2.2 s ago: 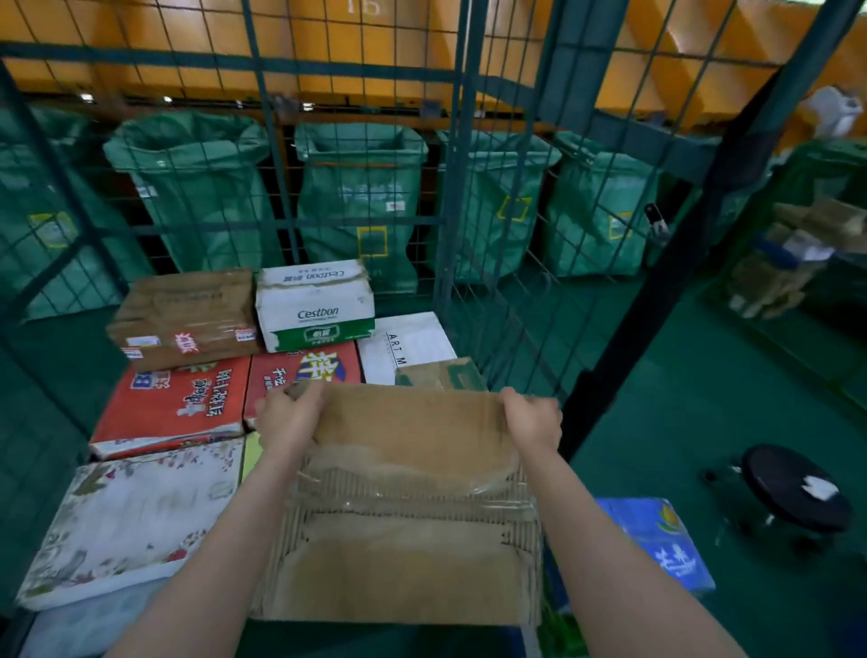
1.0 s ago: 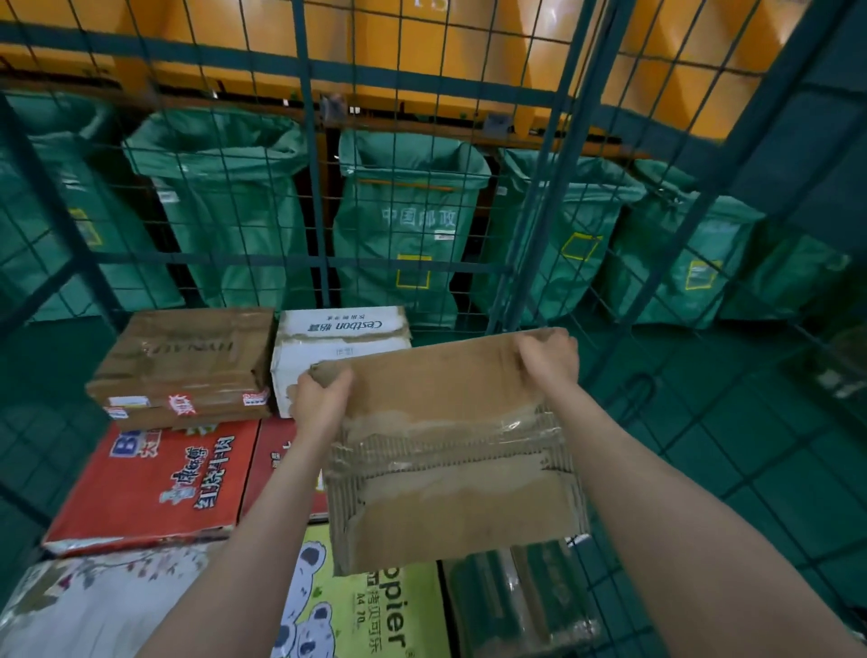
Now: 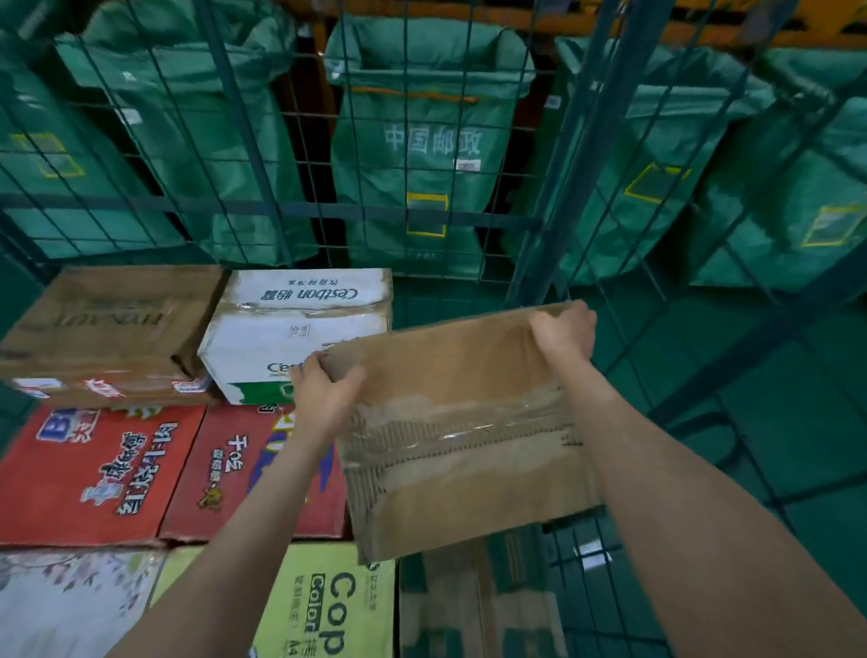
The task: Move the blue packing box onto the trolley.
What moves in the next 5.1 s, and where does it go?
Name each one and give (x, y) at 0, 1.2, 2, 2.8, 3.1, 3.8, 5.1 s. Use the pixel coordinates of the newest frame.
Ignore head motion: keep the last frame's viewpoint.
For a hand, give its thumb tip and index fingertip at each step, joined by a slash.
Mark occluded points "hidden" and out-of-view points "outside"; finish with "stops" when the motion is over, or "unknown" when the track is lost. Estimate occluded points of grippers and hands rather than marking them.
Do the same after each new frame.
brown cardboard box with torn tape marks: (461, 427) (413, 289) (387, 242) (460, 286) (443, 300) (448, 344) (453, 345)
left hand: (367, 365)/(333, 360) (297, 324)/(266, 352) (287, 242)/(242, 284) (401, 276)/(380, 289) (391, 298)/(366, 301) (406, 370)/(389, 365) (297, 440)/(307, 443)
right hand: (533, 313)/(573, 306) (303, 219)/(276, 150) (400, 256)/(476, 207) (521, 253)/(529, 239) (504, 276)/(513, 256) (498, 357)/(505, 334) (408, 436)/(399, 399)

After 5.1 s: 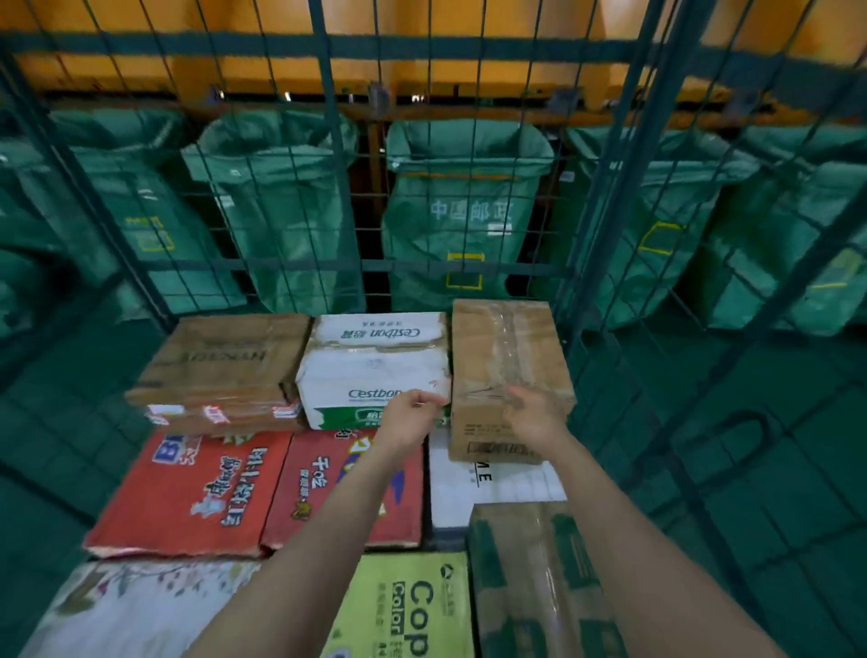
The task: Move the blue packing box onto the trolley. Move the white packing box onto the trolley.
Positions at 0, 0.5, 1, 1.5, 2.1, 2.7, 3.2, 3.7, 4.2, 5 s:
left hand: (437, 409)/(448, 408) (374, 522)/(382, 525) outside outside outside unknown
right hand: (511, 410)/(498, 388) (485, 515)/(463, 491) outside outside outside unknown

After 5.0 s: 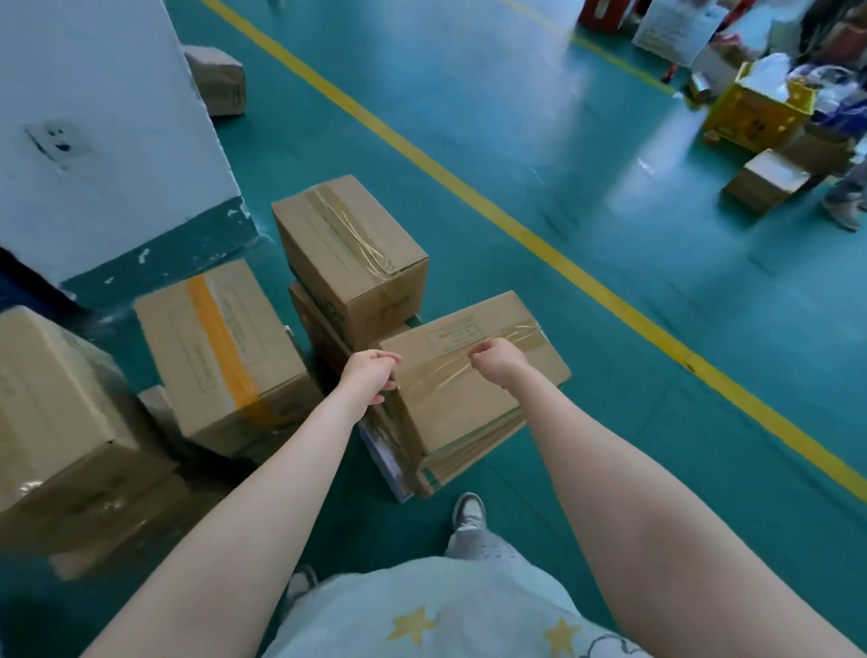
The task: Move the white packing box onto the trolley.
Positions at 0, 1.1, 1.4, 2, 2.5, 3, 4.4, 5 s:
brown cardboard box with green stripe pattern: (470, 373) (455, 362) (435, 386) (279, 578) outside hidden hidden hidden
left hand: (390, 363)/(401, 359) (432, 402)/(398, 420) (404, 420)/(386, 447) outside outside unknown
right hand: (478, 354)/(470, 353) (528, 347)/(545, 337) (475, 310)/(487, 295) (279, 471)/(305, 416) outside unknown

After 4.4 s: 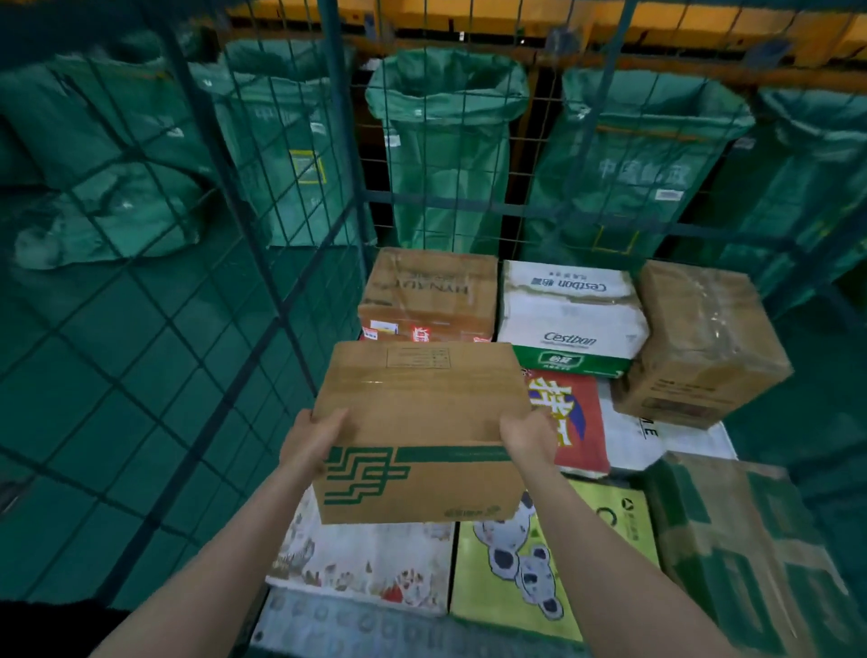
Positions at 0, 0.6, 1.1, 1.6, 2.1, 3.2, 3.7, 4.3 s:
brown cardboard box with green stripe pattern: (423, 427) (406, 365) (404, 366) (406, 360) stops
left hand: (346, 408)/(324, 418) (348, 361)/(338, 362) (344, 354)/(336, 355) (349, 346)/(340, 347) (354, 343)/(340, 343) (397, 368)/(387, 366) (499, 471)/(481, 454) outside
right hand: (507, 414)/(533, 413) (460, 375)/(485, 370) (446, 383)/(465, 380) (447, 370)/(467, 372) (440, 367)/(464, 360) (465, 414)/(471, 419) (591, 565)/(583, 566) outside

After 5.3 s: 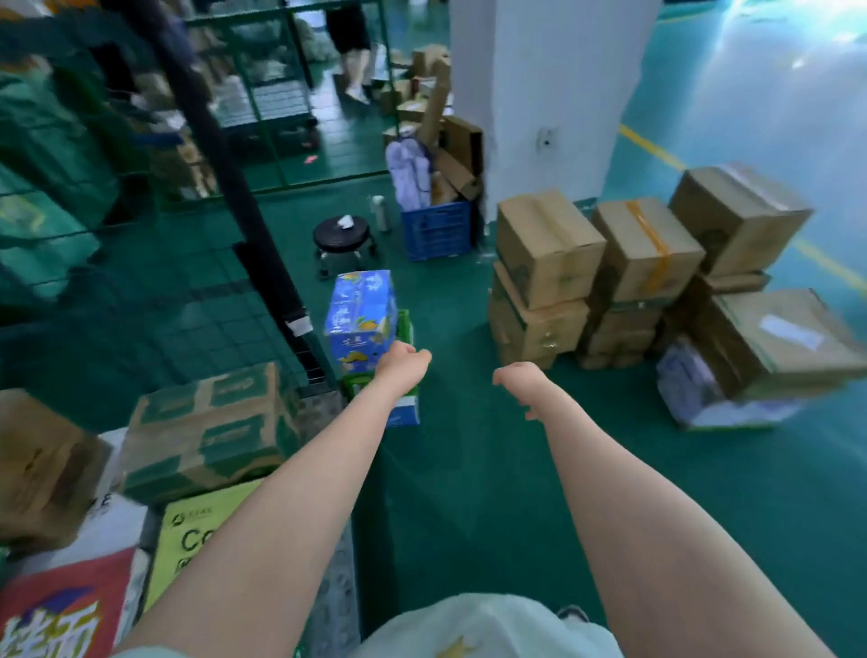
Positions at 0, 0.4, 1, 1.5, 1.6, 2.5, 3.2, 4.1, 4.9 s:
brown cardboard box with white shipping label: (779, 342) (779, 342) (779, 342) (779, 342) (779, 342) (779, 342) (774, 354) (863, 311) (837, 285)
left hand: (425, 356)/(424, 364) (621, 332)/(609, 333) (780, 320)/(785, 321) (837, 260)/(838, 267) (839, 265)/(847, 264) outside/(861, 330) (822, 299)/(804, 289) outside (834, 198)/(796, 209)
right hand: (501, 382)/(503, 378) (689, 370)/(686, 370) outside/(862, 387) outside outside outside outside outside outside

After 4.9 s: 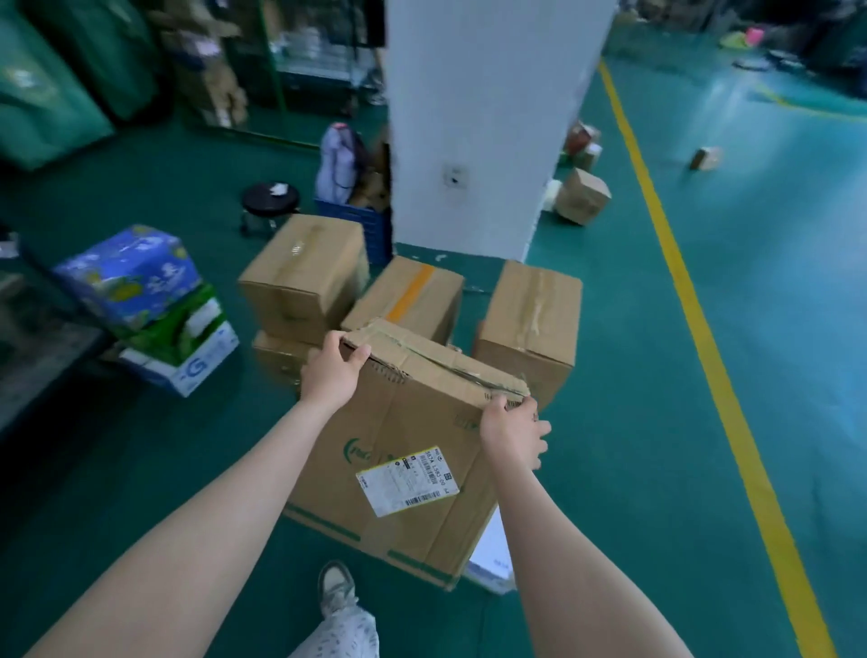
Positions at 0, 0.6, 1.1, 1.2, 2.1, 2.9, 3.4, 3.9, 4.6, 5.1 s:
brown cardboard box with white shipping label: (402, 454) (157, 437) outside outside outside outside outside outside outside outside
left hand: (364, 341)/(344, 336) outside outside outside outside outside outside outside outside outside
right hand: (506, 399)/(528, 402) (186, 301)/(222, 294) outside outside outside outside outside outside outside outside

